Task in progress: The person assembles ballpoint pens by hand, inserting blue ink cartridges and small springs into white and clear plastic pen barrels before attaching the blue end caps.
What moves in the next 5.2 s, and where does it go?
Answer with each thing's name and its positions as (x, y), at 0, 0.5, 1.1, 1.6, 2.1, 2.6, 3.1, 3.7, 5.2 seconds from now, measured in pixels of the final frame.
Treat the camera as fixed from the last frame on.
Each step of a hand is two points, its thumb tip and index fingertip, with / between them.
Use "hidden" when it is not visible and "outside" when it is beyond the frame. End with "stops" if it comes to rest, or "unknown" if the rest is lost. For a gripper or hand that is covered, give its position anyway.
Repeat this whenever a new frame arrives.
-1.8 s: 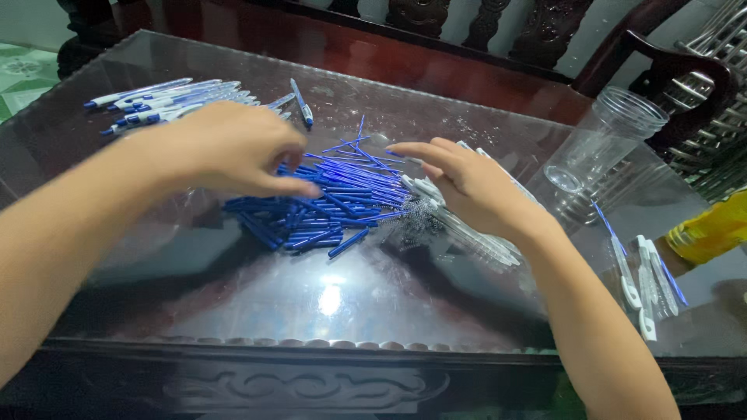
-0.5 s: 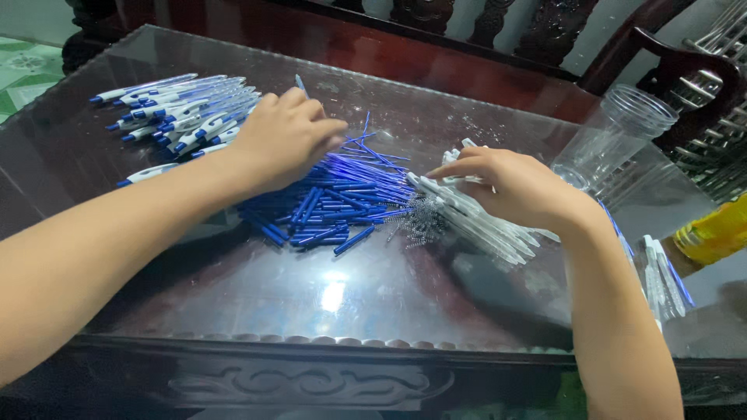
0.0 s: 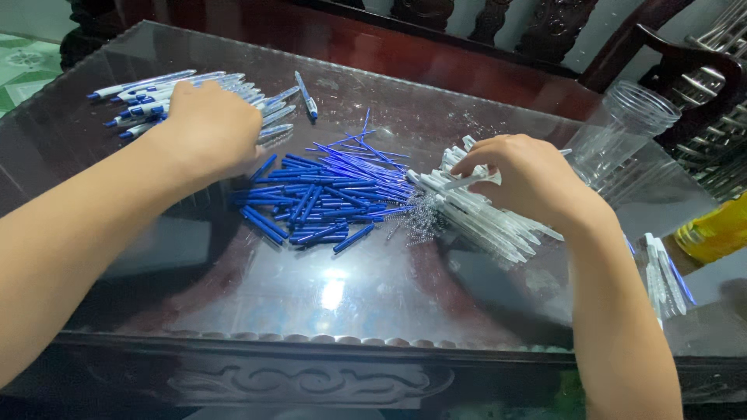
white and clear pen barrel: (476, 178) (479, 151) (480, 156) hidden hidden hidden hidden hidden hidden
white and blue ballpoint pen: hidden hidden hidden (389, 168) (393, 173) (447, 152) (443, 167) (471, 174) hidden
white and blue ballpoint pen: hidden hidden (303, 112) (301, 107) (301, 107) (301, 107) (308, 114) (313, 120) (380, 182)
left hand: (262, 147)/(234, 149) (223, 149)/(230, 143) (200, 138)/(217, 137) (370, 140)/(339, 167) (367, 170)/(346, 183) (318, 176)/(297, 177) (333, 135)/(329, 144) (278, 135)/(315, 107) (364, 176)/(345, 186)
right hand: (472, 192)/(457, 179) (473, 163)/(465, 150) (450, 141)/(443, 121) (408, 166)/(392, 168) (387, 177)/(378, 162) (439, 147)/(413, 129) (432, 168)/(400, 158) (466, 187)/(453, 165) (390, 193)/(374, 181)

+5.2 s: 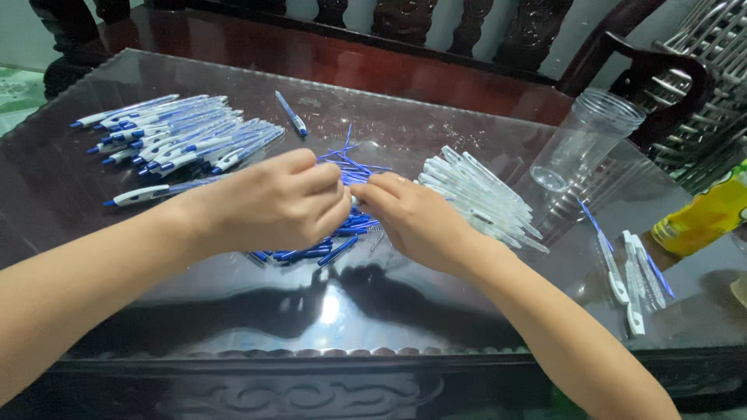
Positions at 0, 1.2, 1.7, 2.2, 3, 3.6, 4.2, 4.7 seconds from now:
white and blue ballpoint pen: (354, 198) (373, 195) (434, 184) (459, 177) hidden hidden hidden hidden
white and blue ballpoint pen: (291, 113) (291, 113) (291, 113) (298, 122) (376, 136) (347, 194) (353, 196) hidden
left hand: (342, 193)/(324, 203) (361, 197)/(358, 208) (299, 158)/(299, 162) (289, 118)/(308, 118) (374, 179)/(381, 175) (326, 191)/(315, 201) (335, 189)/(335, 221) (291, 184)/(258, 203)
right hand: (370, 207)/(354, 196) (382, 190)/(371, 190) (422, 188)/(412, 182) (457, 182)/(438, 177) (383, 193)/(367, 146) (365, 200)/(345, 183) (370, 204)/(344, 183) (429, 167)/(390, 155)

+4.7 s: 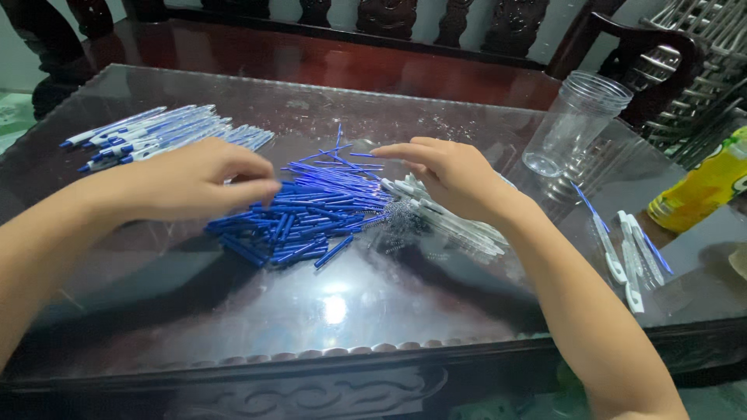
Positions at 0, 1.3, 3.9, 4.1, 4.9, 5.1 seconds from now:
white and blue ballpoint pen: hidden (207, 189) (327, 184) (356, 217) (324, 191) (323, 193)
left hand: (280, 189)/(249, 210) (208, 160)/(211, 161) (271, 181)/(312, 184) (330, 212)/(328, 220) (285, 172)/(267, 205) (283, 170)/(272, 204)
right hand: (417, 162)/(377, 152) (436, 172)/(416, 166) (469, 401)/(465, 317) (417, 343)/(412, 257) (352, 196)/(343, 191) (349, 200)/(339, 188)

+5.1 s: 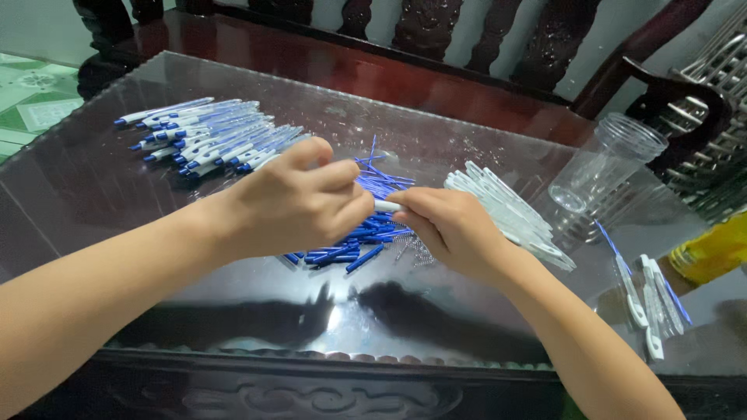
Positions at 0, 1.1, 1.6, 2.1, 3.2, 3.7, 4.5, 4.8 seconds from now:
white and blue ballpoint pen: (391, 207) hidden (444, 172) (460, 188) (476, 179) hidden hidden hidden
white and blue ballpoint pen: hidden hidden hidden hidden (266, 188) (409, 182) hidden hidden
white and blue ballpoint pen: hidden hidden hidden hidden hidden (413, 163) (417, 178) (417, 178)
left hand: (352, 180)/(335, 210) (355, 167)/(335, 190) (339, 208)/(313, 193) (372, 163)/(370, 169) (248, 188)/(238, 186) (398, 176)/(374, 186) (361, 185)/(324, 199) (315, 184)/(279, 207)
right hand: (401, 215)/(390, 202) (430, 184)/(392, 170) (445, 175)/(412, 156) (453, 195)/(416, 180) (467, 188)/(456, 167) (409, 191)/(405, 144) (420, 193)/(387, 178) (444, 186)/(407, 174)

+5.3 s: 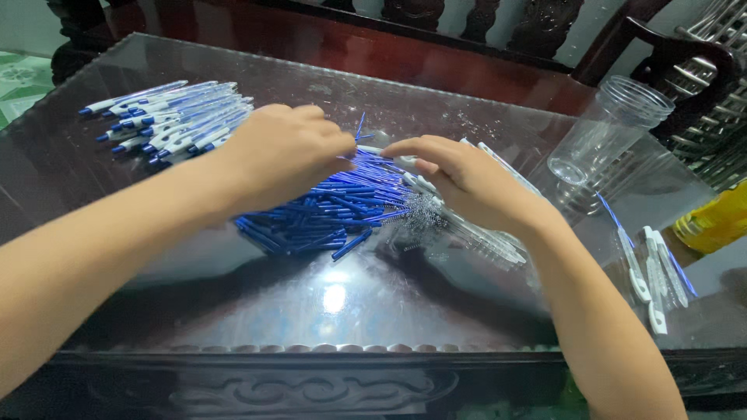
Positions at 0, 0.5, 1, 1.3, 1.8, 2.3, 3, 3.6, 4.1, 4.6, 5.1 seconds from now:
white and blue ballpoint pen: (414, 161) (452, 174) (449, 160) (438, 178) (489, 147) (506, 153) (495, 153) hidden hidden hidden hidden
white and blue ballpoint pen: (385, 153) (385, 153) (385, 153) (385, 153) (385, 153) (428, 161) hidden hidden hidden hidden hidden
white and blue ballpoint pen: hidden hidden hidden hidden hidden hidden hidden hidden (187, 129) (279, 82) (410, 150)
left hand: (346, 162)/(333, 150) (296, 135)/(285, 144) (331, 131)/(350, 143) (320, 142)/(332, 147) (363, 140)/(366, 135) (393, 152)/(394, 150) (258, 111)/(235, 76) (200, 126)/(163, 104) (180, 136)/(161, 127) (239, 96)/(213, 101) (381, 143)/(345, 162)
right hand: (420, 159)/(384, 150) (450, 184)/(439, 179) (421, 185)/(419, 170) (417, 190)/(424, 190) (494, 160)/(489, 146) (486, 147)/(485, 134) (504, 148)/(505, 157) (492, 149)/(500, 156) (489, 138)/(494, 130) (447, 123)/(458, 74) (411, 162)/(399, 149)

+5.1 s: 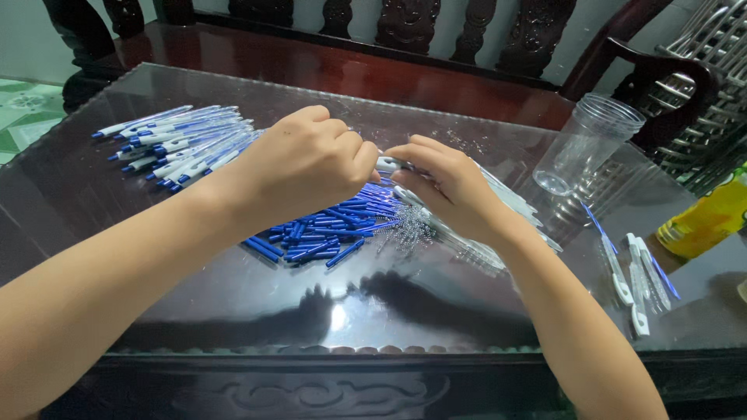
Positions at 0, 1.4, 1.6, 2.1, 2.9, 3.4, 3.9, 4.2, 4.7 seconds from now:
white and blue ballpoint pen: (394, 165) (431, 177) (445, 183) (464, 175) (460, 168) hidden hidden hidden hidden
white and blue ballpoint pen: hidden hidden hidden (265, 172) (315, 124) (393, 167) (398, 156) (402, 158) (403, 165)
left hand: (368, 158)/(335, 176) (338, 161)/(339, 166) (305, 148)/(310, 151) (259, 175)/(245, 168) (264, 134)/(281, 135) (365, 163)/(342, 171) (373, 147)/(361, 179) (372, 146)/(362, 173) (365, 147)/(350, 152)
right hand: (395, 175)/(385, 164) (424, 182)/(394, 171) (436, 192)/(412, 185) (459, 188)/(450, 176) (419, 150)/(423, 103) (401, 169)/(389, 163) (402, 162)/(397, 153) (399, 166)/(395, 152) (408, 176)/(380, 154)

